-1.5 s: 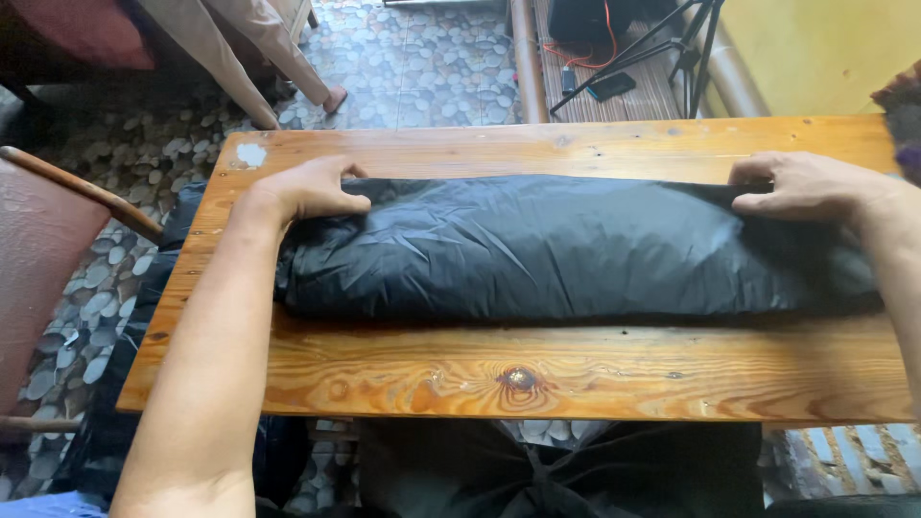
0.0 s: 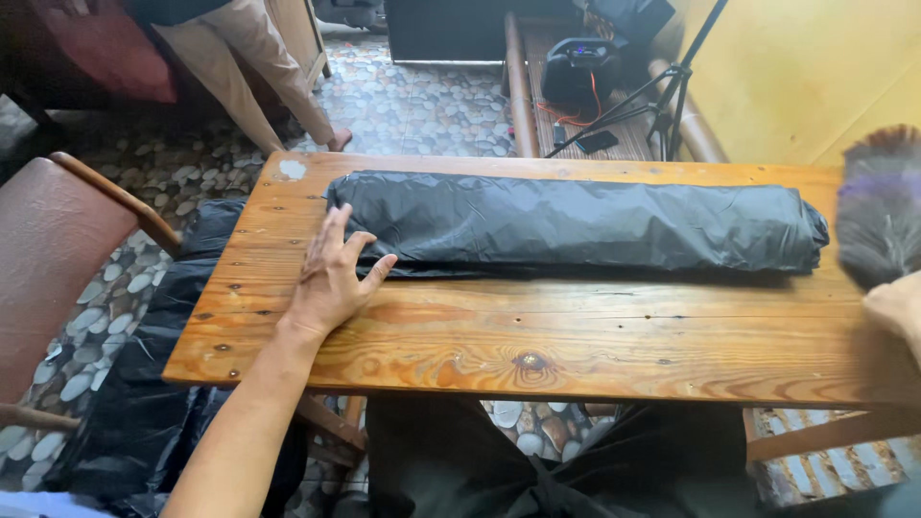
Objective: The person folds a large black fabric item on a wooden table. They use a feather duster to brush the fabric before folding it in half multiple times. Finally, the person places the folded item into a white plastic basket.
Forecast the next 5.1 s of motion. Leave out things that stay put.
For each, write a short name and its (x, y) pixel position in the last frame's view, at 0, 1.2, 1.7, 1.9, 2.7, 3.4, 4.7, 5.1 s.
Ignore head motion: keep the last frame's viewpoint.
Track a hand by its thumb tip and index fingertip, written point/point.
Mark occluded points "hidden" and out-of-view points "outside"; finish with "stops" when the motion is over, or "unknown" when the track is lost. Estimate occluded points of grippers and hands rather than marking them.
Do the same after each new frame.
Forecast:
feather duster: (884, 213) (417, 253) (456, 252) (543, 236) (479, 245) (429, 271) (864, 180) (846, 165)
left hand: (393, 261)/(372, 240) (365, 256)/(353, 244) (393, 229)/(361, 187) (400, 234)/(369, 200) (394, 235)/(372, 206) (392, 225)/(354, 191) (406, 285)/(411, 227) (402, 277)/(410, 238)
right hand: (868, 283)/(872, 277) (488, 361)/(479, 313) (526, 360)/(509, 306) (603, 349)/(587, 295) (569, 346)/(546, 295) (536, 379)/(499, 321) (830, 271)/(839, 218) (703, 292)/(682, 235)

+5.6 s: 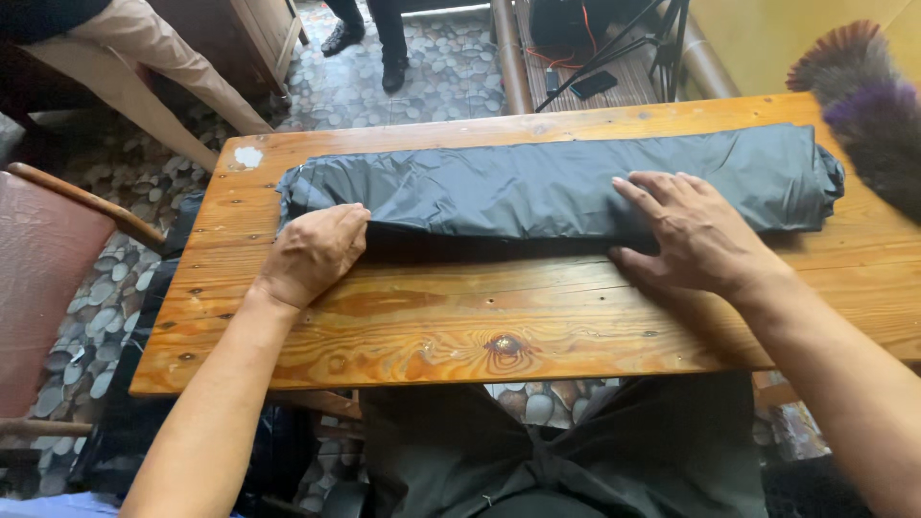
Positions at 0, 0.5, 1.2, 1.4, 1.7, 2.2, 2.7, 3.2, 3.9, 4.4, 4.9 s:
large black fabric: (558, 190) (537, 181) (556, 225) (577, 228) (565, 228) (557, 229) (558, 228) (559, 229) (574, 228) (553, 229) (552, 225)
left hand: (361, 222)/(367, 215) (358, 218)/(345, 219) (335, 170)/(322, 169) (362, 179)/(346, 183) (482, 215)/(465, 173) (389, 225)/(367, 192) (371, 217)/(357, 190) (343, 199)/(320, 173) (397, 198)/(378, 172) (424, 207)/(397, 180) (444, 198)/(386, 190)
right hand: (616, 259)/(615, 180) (650, 202)/(636, 182) (741, 151)/(733, 133) (683, 170)/(685, 157) (546, 225)/(537, 180) (727, 180)/(756, 159) (732, 181)/(759, 161) (734, 178)/(753, 146) (631, 200)/(624, 171) (617, 201)/(622, 166) (635, 189)/(631, 151)

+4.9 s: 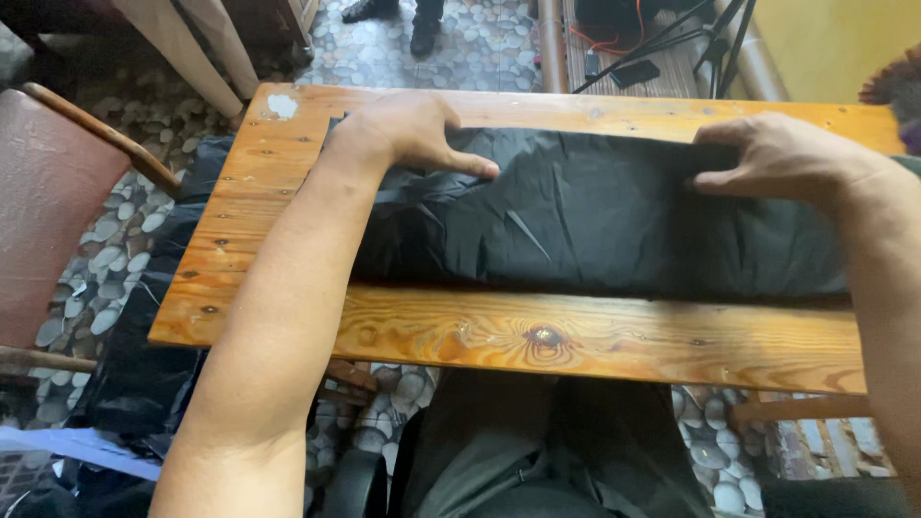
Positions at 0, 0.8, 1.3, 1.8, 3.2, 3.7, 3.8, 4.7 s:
large black fabric: (604, 216) (602, 221) (601, 209) (587, 197) (594, 212) (594, 220) (594, 217) (601, 215)
left hand: (498, 173)/(432, 157) (502, 186)/(470, 145) (500, 177)/(473, 119) (502, 203)/(476, 128) (487, 354)/(454, 275) (464, 358)/(457, 254) (468, 341)/(455, 258) (511, 180)/(478, 151)
right hand: (697, 188)/(696, 145) (661, 201)/(660, 152) (673, 187)/(674, 145) (726, 186)/(746, 158) (639, 351)/(655, 263) (673, 355)/(674, 253) (676, 347)/(669, 264) (673, 211)/(713, 242)

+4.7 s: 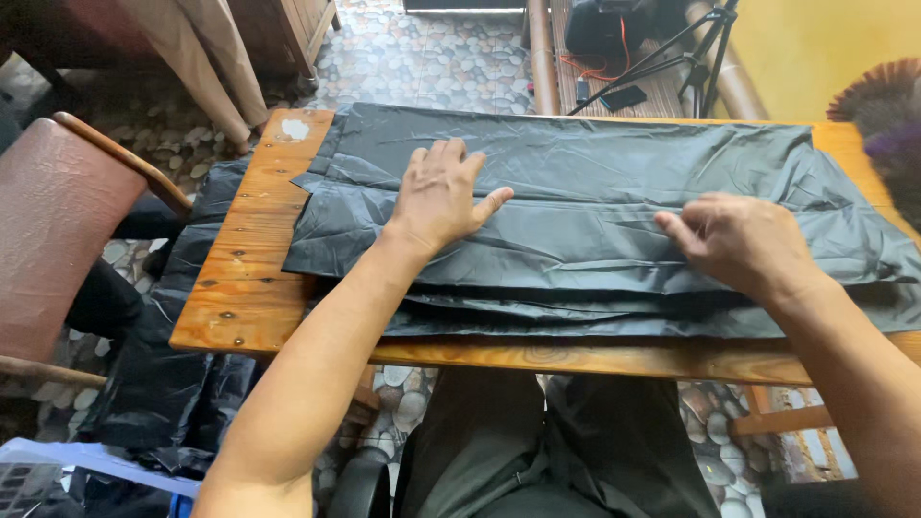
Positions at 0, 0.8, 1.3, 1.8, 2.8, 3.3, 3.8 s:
large black fabric: (593, 223) (589, 231) (584, 229) (571, 236) (587, 245) (598, 233) (603, 235)
feather duster: (889, 132) (889, 132) (889, 132) (889, 132) (889, 132) (889, 132) (891, 165)
left hand: (510, 193)/(478, 167) (422, 202)/(376, 168) (466, 138)/(435, 104) (426, 146)/(391, 126) (389, 153)/(366, 131) (362, 236)/(334, 193) (359, 263)/(348, 229)
right hand: (659, 218)/(698, 247) (740, 202)/(765, 189) (657, 143)/(676, 113) (694, 154)/(714, 134) (816, 166)/(819, 152) unknown

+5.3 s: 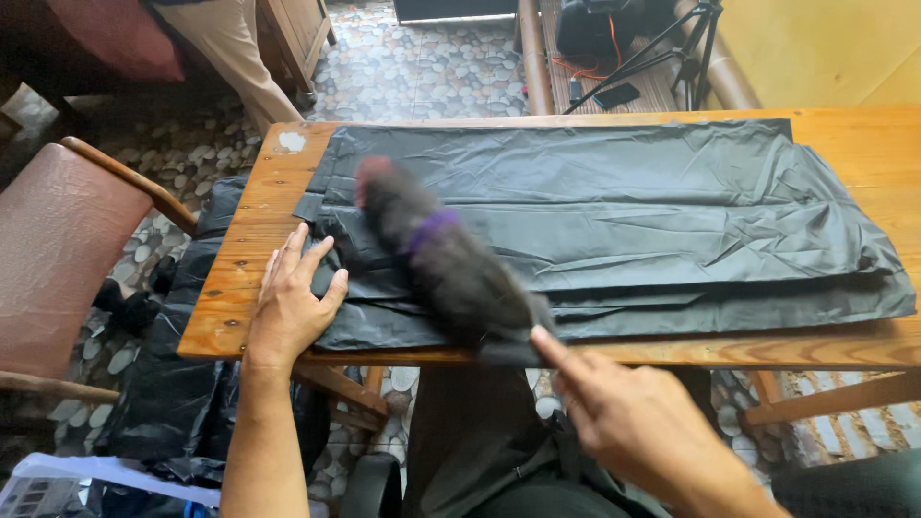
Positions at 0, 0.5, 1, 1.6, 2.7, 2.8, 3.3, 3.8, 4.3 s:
large black fabric: (593, 230) (582, 231) (588, 234) (586, 221) (582, 219) (583, 220) (581, 216) stops
feather duster: (453, 262) (582, 224) (870, 139) stops
left hand: (342, 276)/(331, 240) (341, 274)/(338, 245) (400, 352)/(407, 281) (395, 313)/(408, 279) (308, 311)/(364, 264) (297, 310)/(334, 256) (322, 269)/(328, 255) (319, 201)/(313, 193) (343, 188)/(319, 197)

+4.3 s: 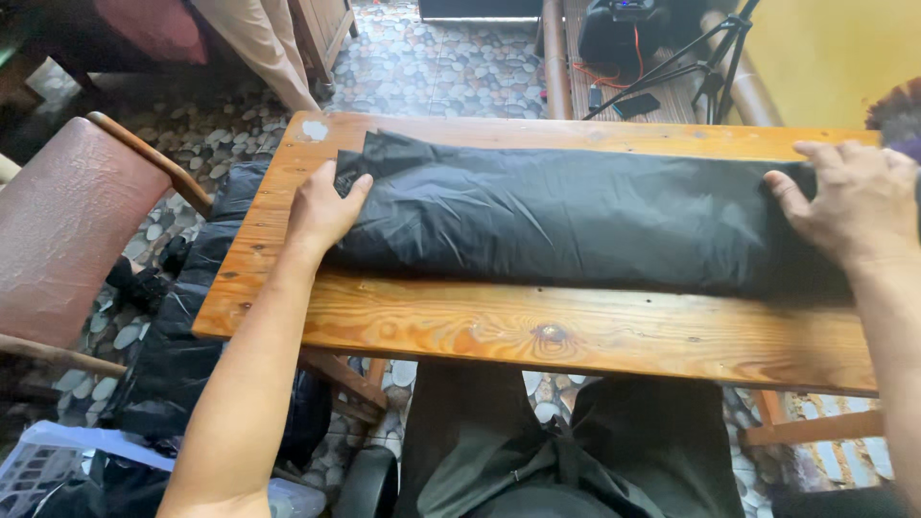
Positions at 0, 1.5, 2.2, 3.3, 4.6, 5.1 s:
feather duster: (899, 127) (899, 127) (899, 127) (899, 127) (917, 199) (558, 220)
left hand: (369, 179)/(344, 186) (458, 197)/(437, 173) (536, 197)/(511, 164) (443, 203)/(412, 171) (384, 190)/(375, 185) (376, 182)/(366, 178)
right hand: (773, 178)/(802, 148) (786, 211)/(818, 195) (724, 194)/(748, 156) (738, 206)/(777, 185) (875, 252)/(919, 266) (560, 368)/(564, 311)

